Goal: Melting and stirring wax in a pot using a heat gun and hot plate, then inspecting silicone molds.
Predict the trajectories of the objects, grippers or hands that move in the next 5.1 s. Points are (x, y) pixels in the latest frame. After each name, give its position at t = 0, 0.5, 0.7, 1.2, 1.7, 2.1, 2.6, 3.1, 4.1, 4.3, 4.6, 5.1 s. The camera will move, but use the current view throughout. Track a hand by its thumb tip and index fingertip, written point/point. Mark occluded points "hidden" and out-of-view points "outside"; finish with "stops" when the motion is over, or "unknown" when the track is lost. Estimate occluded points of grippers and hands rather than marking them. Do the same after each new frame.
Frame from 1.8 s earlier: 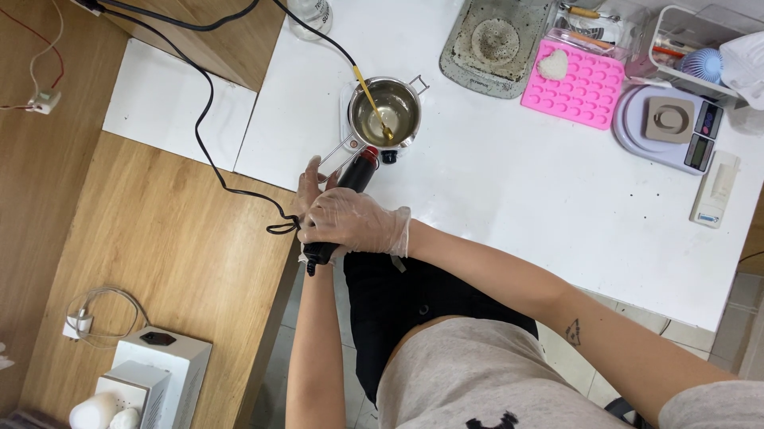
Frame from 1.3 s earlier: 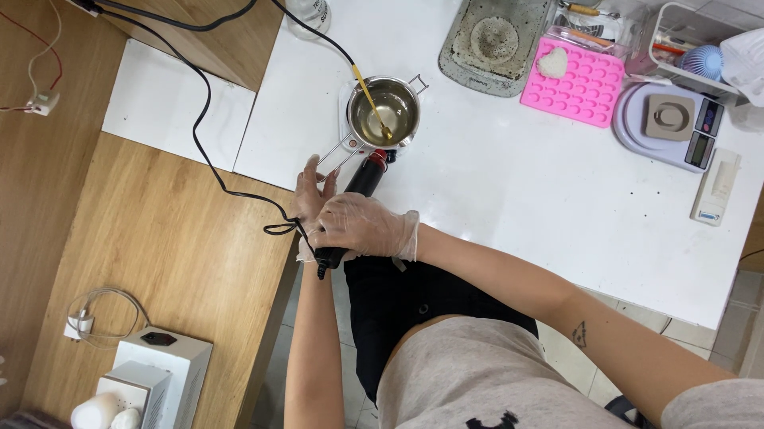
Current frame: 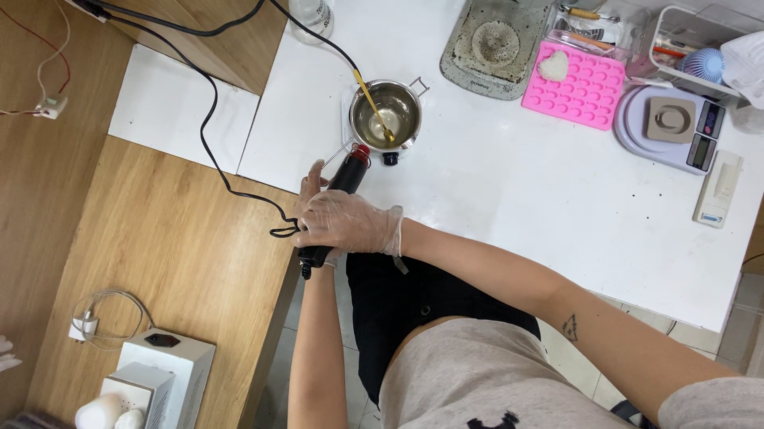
black heat gun with red nozzle: (334, 205) (334, 205) (334, 202) (333, 200) (334, 197) (327, 193) (321, 197) (278, 191) (255, 160) (269, 156) (284, 150) (274, 140)
left hand: (350, 191)/(322, 159) (341, 189)/(331, 165) (345, 194)/(337, 171) (354, 214)/(341, 201) (365, 201)/(360, 195) (369, 189)/(372, 183) (368, 190)/(375, 176) (382, 188)/(384, 184) (414, 226)/(419, 220) (417, 229)/(422, 223) (360, 246)/(368, 240) (402, 198)/(408, 195)
right hand: (314, 238)/(294, 242) (315, 236)/(296, 239) (314, 230)/(299, 236) (315, 234)/(295, 232) (320, 245)/(295, 229) (311, 242)/(287, 229) (294, 244)/(268, 225) (240, 237)/(223, 229) (256, 204)/(233, 212) (266, 204)/(242, 207) (283, 195)/(259, 197) (277, 182)/(255, 185)

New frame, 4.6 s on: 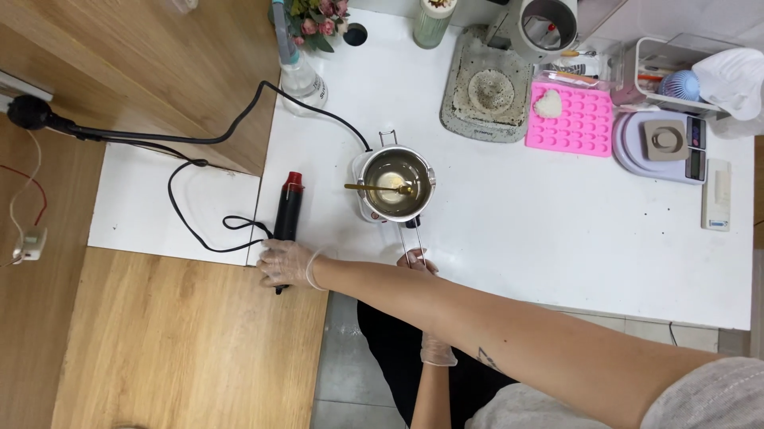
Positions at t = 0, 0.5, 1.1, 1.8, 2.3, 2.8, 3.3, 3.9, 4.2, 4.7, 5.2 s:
black heat gun with red nozzle: (286, 226) (278, 218) (262, 211) stops
steel melting pot with wire handle: (395, 184) (404, 188) (407, 183) (399, 175) (404, 178) (410, 180) (410, 178) (412, 175) stops
gold stirring spoon: (377, 188) (377, 188) (377, 188) (394, 153) (410, 152) (414, 153) (405, 154) (416, 148) (417, 147) (428, 157) (418, 161)
left hand: (391, 317)/(395, 307) (433, 257)/(434, 253) (409, 243)/(408, 232) (390, 232)/(394, 234) (398, 233)/(392, 236) (396, 240)/(371, 223) stops
right hand: (293, 276)/(265, 283) (289, 263)/(264, 271) (380, 164)/(380, 133) (389, 146)/(389, 145) (435, 140)/(423, 139) (433, 131)/(424, 137) (432, 131)/(421, 137) (433, 124)/(422, 134) stops

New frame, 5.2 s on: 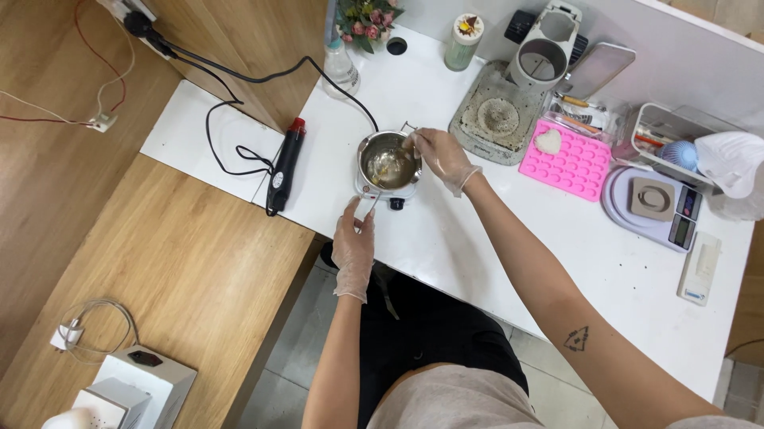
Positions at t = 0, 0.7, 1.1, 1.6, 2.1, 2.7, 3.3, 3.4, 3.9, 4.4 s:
steel melting pot with wire handle: (389, 162) (387, 181) stops
gold stirring spoon: (395, 156) (402, 177) (402, 177) (402, 177) (402, 177) (402, 177) hidden hidden hidden hidden
small white cup-shaped silicone mold: hidden outside outside outside outside (159, 173) (324, 243) (350, 253) (446, 261) (400, 242)
left hand: (373, 216)/(357, 201) (338, 225)/(309, 215) (279, 297)/(267, 287) unknown
right hand: (419, 134)/(414, 143) (427, 135)/(437, 126) (435, 125)/(441, 107) (294, 178)/(273, 143) outside (193, 182)/(197, 119) (310, 238)/(368, 183) (326, 248)/(401, 196) (404, 253)/(488, 199) (380, 257)/(427, 189)

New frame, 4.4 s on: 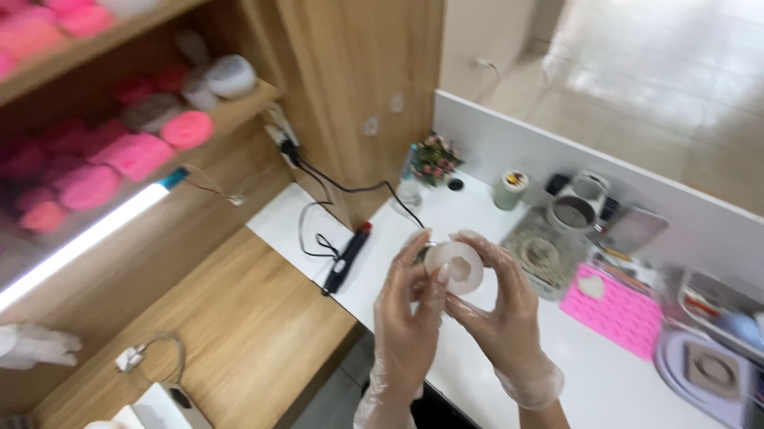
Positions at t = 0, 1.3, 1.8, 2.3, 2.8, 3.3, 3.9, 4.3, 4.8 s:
small white cup-shaped silicone mold: (455, 267) (248, 262) (232, 234) (270, 181) (243, 188) (228, 190) (249, 182) (273, 148) (235, 190)
left hand: (443, 272)/(423, 235) (272, 281)/(232, 259) (282, 256)/(219, 235) (184, 252)/(115, 256) (267, 219)/(216, 196) (276, 213)/(207, 192) (233, 236)/(160, 215) (225, 250)/(150, 237) (215, 282)/(156, 266)
right hand: (438, 294)/(472, 239) (287, 284)/(277, 233) (273, 258)/(256, 203) (284, 215)/(308, 162) (276, 223)/(286, 179) (263, 230)/(271, 190) (269, 217)/(271, 176) (286, 186)/(292, 144) (261, 224)/(267, 177)

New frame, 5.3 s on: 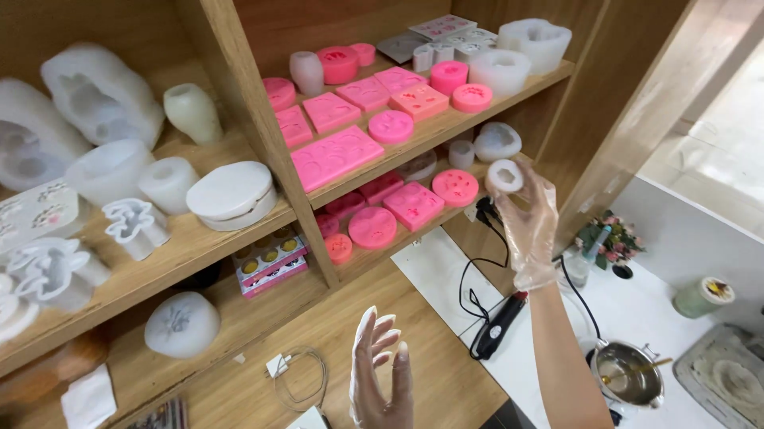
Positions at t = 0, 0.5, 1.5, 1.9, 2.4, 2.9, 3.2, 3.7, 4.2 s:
small white cup-shaped silicone mold: (504, 178) (494, 162) stops
wide round white silicone mold: (499, 72) (499, 72) (524, 51) (572, 109) (596, 149) (553, 198) (555, 224) (556, 240) (524, 275)
left hand: (403, 349)/(370, 313) (427, 328)/(401, 291) (485, 306)/(463, 268) (507, 285)/(487, 240) (582, 204)/(518, 142) (535, 222)/(538, 190) (543, 238)/(566, 222) (525, 270)/(525, 228) (513, 296)/(507, 259)
right hand: (500, 192)/(528, 162) (493, 175)/(510, 152) (516, 86)/(545, 73) (553, 141)/(596, 131) (561, 185)/(617, 181) (572, 243)/(574, 202) (623, 252)/(573, 224) (549, 255)/(556, 220) (517, 287)/(566, 256)

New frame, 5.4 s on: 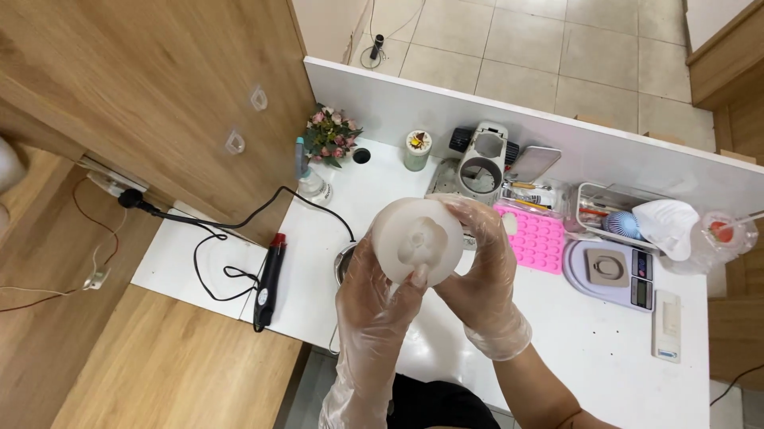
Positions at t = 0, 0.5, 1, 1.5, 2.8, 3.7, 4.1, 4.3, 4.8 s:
steel melting pot with wire handle: (349, 265) (349, 265) (349, 265) (349, 265) (349, 265) (352, 273) (384, 280) (394, 282) (396, 277)
gold stirring spoon: (364, 272) (364, 272) (364, 272) (364, 272) (364, 272) (358, 267) (401, 273) (419, 280) (434, 273)
wide round white silicone mold: (417, 242) (441, 225) (459, 317) outside (440, 298) (428, 294) stops
left hand: (426, 271)/(393, 218) (438, 245)/(415, 211) (450, 325)/(422, 284) (388, 400)/(392, 367) (336, 354)/(319, 338) (354, 317)/(352, 340) (385, 327)/(381, 350) (397, 329)/(393, 356) (400, 327)/(394, 349)
right hand: (411, 253)/(453, 207) (432, 244)/(460, 189) (448, 317)/(470, 262) outside/(430, 373) (438, 324)/(441, 274) (358, 255)/(354, 257) (412, 260)/(404, 264) (431, 262)/(423, 270) (449, 258)/(437, 265)

